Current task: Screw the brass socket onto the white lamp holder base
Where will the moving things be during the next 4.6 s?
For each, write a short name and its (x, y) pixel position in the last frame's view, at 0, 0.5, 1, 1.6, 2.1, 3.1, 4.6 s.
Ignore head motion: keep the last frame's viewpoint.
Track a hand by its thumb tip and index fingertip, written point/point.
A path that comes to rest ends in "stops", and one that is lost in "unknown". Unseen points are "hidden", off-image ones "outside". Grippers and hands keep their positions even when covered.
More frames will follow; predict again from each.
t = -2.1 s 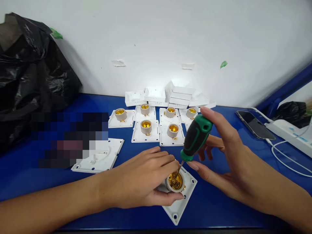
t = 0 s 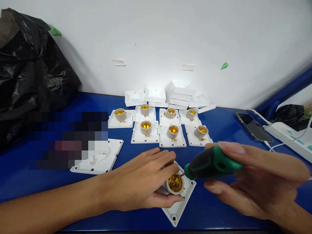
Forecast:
green and black screwdriver: hidden (208, 160) (193, 150) (202, 157) (203, 156) (207, 162) hidden
left hand: (181, 201)/(178, 177) (181, 202)/(176, 178) (182, 203)/(178, 177) (182, 203)/(176, 177) (182, 202)/(177, 179) (182, 202)/(175, 179) (182, 200)/(172, 182)

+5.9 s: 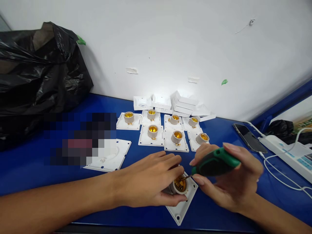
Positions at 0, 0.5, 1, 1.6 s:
right hand: (194, 174)/(229, 150) (192, 175)/(238, 153) (190, 185)/(246, 158) (197, 173)/(224, 146)

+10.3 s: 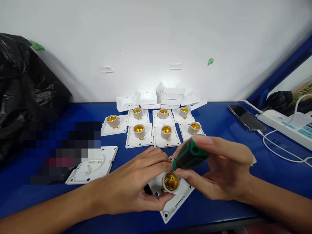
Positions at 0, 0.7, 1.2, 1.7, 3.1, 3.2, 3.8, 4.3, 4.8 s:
green and black screwdriver: (188, 156) (185, 161) (182, 152) hidden (177, 154) (180, 161) (193, 148) (194, 126) (192, 125)
white lamp holder base with brass socket: (170, 189) (169, 189) (170, 188) (169, 187) (169, 188) (169, 189) (170, 188) (170, 184) (163, 179)
left hand: (172, 193)/(176, 180) (171, 193)/(168, 190) (169, 194)/(174, 185) (170, 193)/(174, 182) (172, 197)/(170, 186) (172, 197)/(169, 186) (174, 203)/(174, 181) (176, 192)/(175, 175) (176, 185)/(164, 173)
right hand: (178, 176)/(203, 137) (172, 184)/(181, 150) (173, 175)/(193, 129) unknown

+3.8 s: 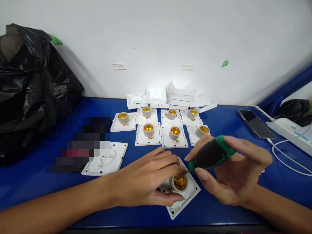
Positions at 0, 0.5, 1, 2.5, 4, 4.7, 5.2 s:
green and black screwdriver: (209, 155) (206, 134) (205, 133) (198, 132) (205, 123) (210, 125) (227, 115)
white lamp holder base with brass socket: (177, 188) (177, 184) (171, 178) (175, 178) (117, 146) stops
empty white square base plate: (106, 159) (106, 159) (106, 159) (106, 159) (159, 181) (180, 170) (179, 170)
left hand: (181, 201)/(182, 182) (184, 192)/(182, 175) (184, 186)/(173, 173) (184, 182)/(185, 174) (168, 192)/(179, 185) (194, 177)/(184, 184) (187, 174)/(170, 184)
right hand: (195, 171)/(232, 149) (207, 127)/(214, 104) (202, 127)/(209, 105) (193, 129)/(198, 108) (204, 116)/(213, 99) (202, 124)/(222, 101) (213, 117)/(246, 90)

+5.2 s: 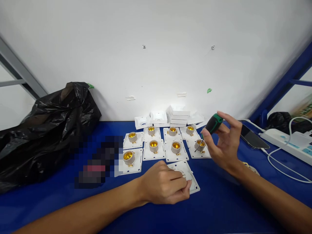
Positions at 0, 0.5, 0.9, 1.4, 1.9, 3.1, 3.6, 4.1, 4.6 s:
green and black screwdriver: (210, 128) (212, 126) (219, 120) (214, 117) (213, 125) (210, 138) stops
empty white square base plate: (182, 178) (181, 180) (181, 181) (182, 181) (184, 186) (184, 186) (185, 192) stops
grey ceramic socket with brass terminals: (252, 171) (252, 171) (252, 171) (252, 171) (252, 171) (252, 171) (238, 177) (214, 172) (211, 174)
left hand: (188, 179)/(175, 191) (193, 188)/(186, 181) (190, 186)/(186, 184) (190, 185)/(187, 186) (194, 191)/(189, 191) (196, 184)/(196, 186) (233, 183)/(250, 181) (213, 181)/(224, 169) (201, 182)/(207, 175)
right hand: (201, 131)/(215, 112) (206, 129)/(211, 109) (214, 117)/(220, 105) (211, 115)/(223, 101) (209, 116)/(208, 113) (196, 128)/(193, 125) stops

